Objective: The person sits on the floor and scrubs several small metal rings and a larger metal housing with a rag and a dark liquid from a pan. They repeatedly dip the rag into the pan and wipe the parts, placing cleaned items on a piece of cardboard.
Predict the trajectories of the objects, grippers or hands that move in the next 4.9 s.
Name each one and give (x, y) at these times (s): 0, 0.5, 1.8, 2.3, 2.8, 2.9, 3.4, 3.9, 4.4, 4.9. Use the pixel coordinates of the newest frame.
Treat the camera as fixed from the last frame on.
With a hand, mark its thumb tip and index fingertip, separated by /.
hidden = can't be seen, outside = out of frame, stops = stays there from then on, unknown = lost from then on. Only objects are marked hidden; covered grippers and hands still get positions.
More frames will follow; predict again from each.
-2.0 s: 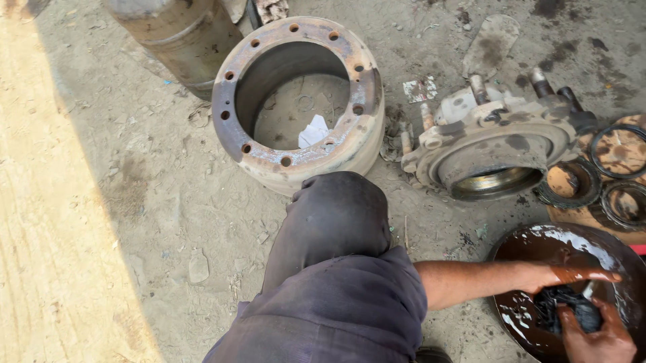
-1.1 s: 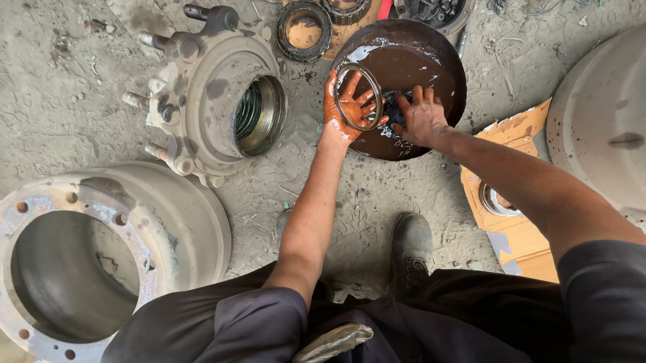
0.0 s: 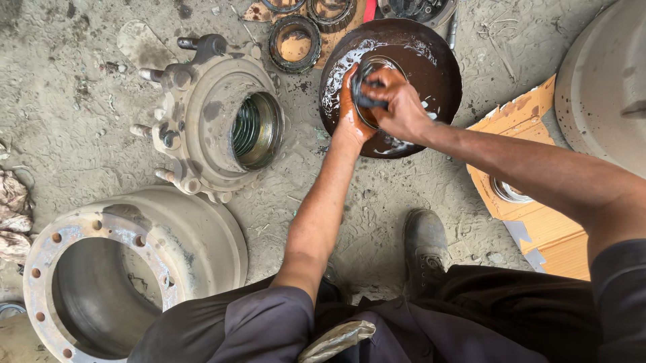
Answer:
dark rag: (369, 89) (379, 86) (388, 129) (387, 102) (387, 101) (387, 106) (395, 106) (368, 91) (378, 122) (388, 69)
thin steel ring: (380, 91) (375, 95) (381, 78) (371, 101) (349, 98) (348, 99) (348, 98) (370, 111) (365, 98) (372, 104)
left hand: (351, 65)/(383, 69) (355, 65)/(381, 68) (373, 68)/(381, 55) (369, 77)/(367, 69) (315, 80)/(352, 76) (313, 80)/(352, 73) (320, 79)/(351, 72) (353, 82)/(374, 88) (351, 73)/(366, 76) (365, 72)/(379, 73)
right hand: (379, 107)/(360, 92) (395, 103)/(382, 65) (394, 124)/(378, 116) (400, 96)/(386, 83) (386, 122)/(400, 91) (382, 131)/(385, 98) (400, 111)/(400, 90) (370, 86)/(369, 78) (392, 118)/(378, 107) (391, 70)/(392, 60)

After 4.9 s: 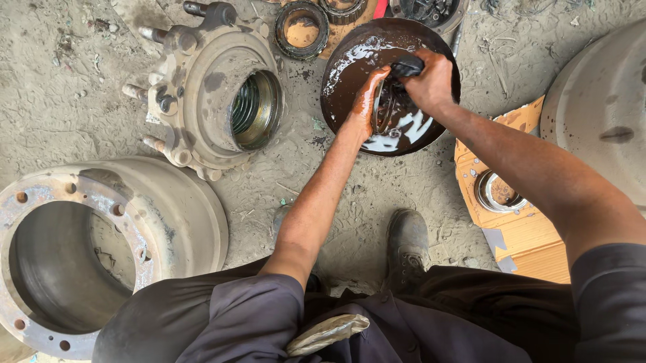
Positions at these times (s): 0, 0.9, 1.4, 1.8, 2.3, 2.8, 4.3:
dark rag: (406, 69) (390, 122) (399, 133) (399, 133) (399, 133) (399, 133) (363, 123)
thin steel ring: (382, 103) (381, 86) (395, 96) (406, 110) (518, 186) (507, 197) (495, 181)
left hand: (380, 70)/(392, 73) (396, 82)/(377, 52) (415, 111)/(391, 65) (416, 123)/(396, 74) (384, 110)/(375, 96) (384, 117)/(377, 105) (314, 32)/(305, 26)
right hand: (405, 71)/(407, 61) (388, 128)/(389, 116) (416, 82)/(417, 101) (430, 103)/(436, 116) (546, 200)/(541, 205) (525, 213)/(521, 219) (381, 139)/(382, 141)

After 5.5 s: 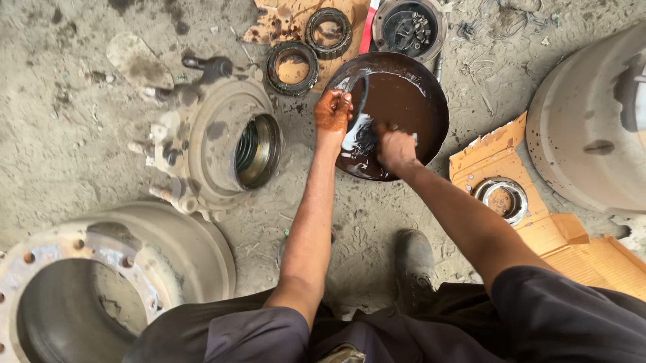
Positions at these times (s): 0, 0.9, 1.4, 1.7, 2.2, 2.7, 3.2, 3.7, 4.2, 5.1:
dark rag: (367, 136) (383, 118) (395, 103) (409, 97) (394, 91) (413, 106) (390, 110) (406, 109) (386, 125) (384, 119)
blue-gray seal ring: (353, 99) (365, 103) (372, 106) (380, 101) (373, 104) (388, 111) (367, 113) (382, 112) (370, 129) (373, 121)
left hand: (351, 92)/(350, 94) (354, 104)/(355, 99) (349, 94)/(357, 109) (359, 90)/(356, 101) (374, 96)/(367, 106) (374, 97)/(363, 111) (353, 86)/(365, 96) (343, 88)/(357, 89) (364, 92)/(359, 90) (351, 85)/(363, 92)
right hand: (386, 154)/(384, 132) (373, 130)/(367, 108) (396, 112)/(396, 88) (400, 104)/(402, 85) (394, 121)/(384, 85) (392, 111)/(410, 93) (386, 120)/(398, 89) (395, 106)/(401, 99) (387, 121)/(397, 108) (386, 117)/(398, 101)

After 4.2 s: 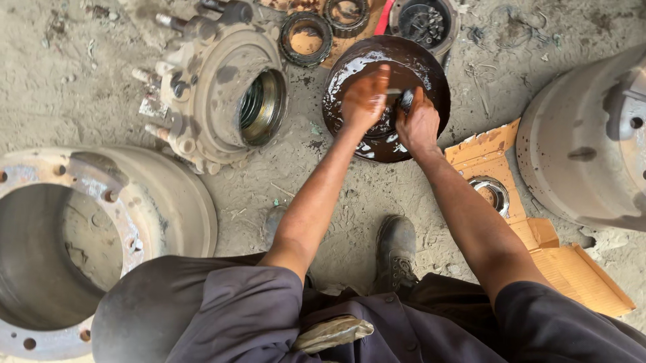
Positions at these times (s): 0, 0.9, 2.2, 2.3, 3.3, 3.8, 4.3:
dark rag: (406, 102) (405, 95) (376, 112) (377, 113) (413, 138) stops
blue-gray seal ring: (386, 109) (389, 101) (378, 82) (376, 79) (419, 92) (535, 226) (526, 270)
left hand: (387, 69)/(381, 68) (375, 59)/(383, 71) (331, 74)/(349, 76) (327, 76)/(343, 78) (382, 69)/(401, 82) (394, 109)/(393, 118) (391, 120)/(387, 115)
right hand: (403, 104)/(414, 93) (402, 100)/(416, 86) (388, 104)/(381, 111) (385, 104)/(374, 115) (445, 91)/(436, 101) (543, 244)/(533, 246) (518, 276)/(506, 281)

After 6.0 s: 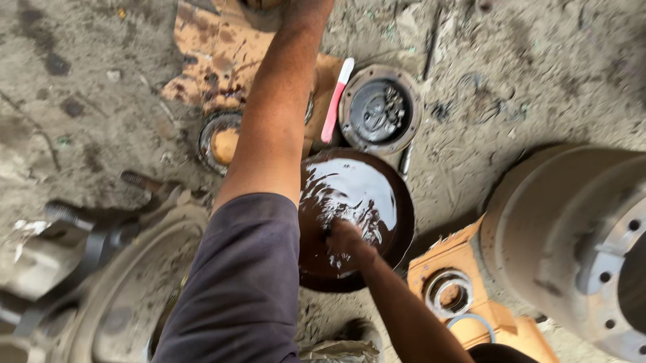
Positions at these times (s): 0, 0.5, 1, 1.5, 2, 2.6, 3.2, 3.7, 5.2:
dark rag: (329, 228) (329, 231) (343, 217) (362, 246) outside (381, 276) outside outside (350, 270)
wide metal ring: hidden hidden hidden (339, 226) (335, 229) (356, 264) (342, 277) (351, 257) (357, 262)
right hand: (331, 240)/(337, 234) (330, 246)/(330, 237) (345, 213)/(351, 195) (350, 223)/(363, 202) (367, 298)/(368, 289) (385, 236)/(385, 209) (380, 300)/(381, 311) (365, 280)/(367, 282) (364, 225)/(366, 214)

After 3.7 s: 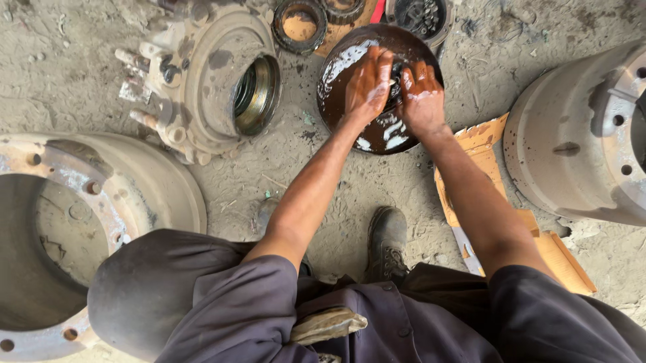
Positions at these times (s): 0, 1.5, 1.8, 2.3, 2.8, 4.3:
dark rag: (399, 79) (385, 112) (394, 102) (402, 101) (385, 104) (427, 116)
wide metal ring: (389, 93) (393, 96) (390, 82) (389, 97) (381, 69) (371, 95)
left hand: (386, 57)/(370, 45) (358, 62)/(369, 64) (353, 52)/(366, 64) (362, 50)/(372, 58) (341, 54)/(341, 65) (359, 65)/(367, 71)
right hand: (399, 98)/(403, 72) (396, 106)/(397, 109) (399, 100)/(401, 100) (397, 105)/(409, 99) (390, 98)/(389, 93) (409, 110)/(423, 112)

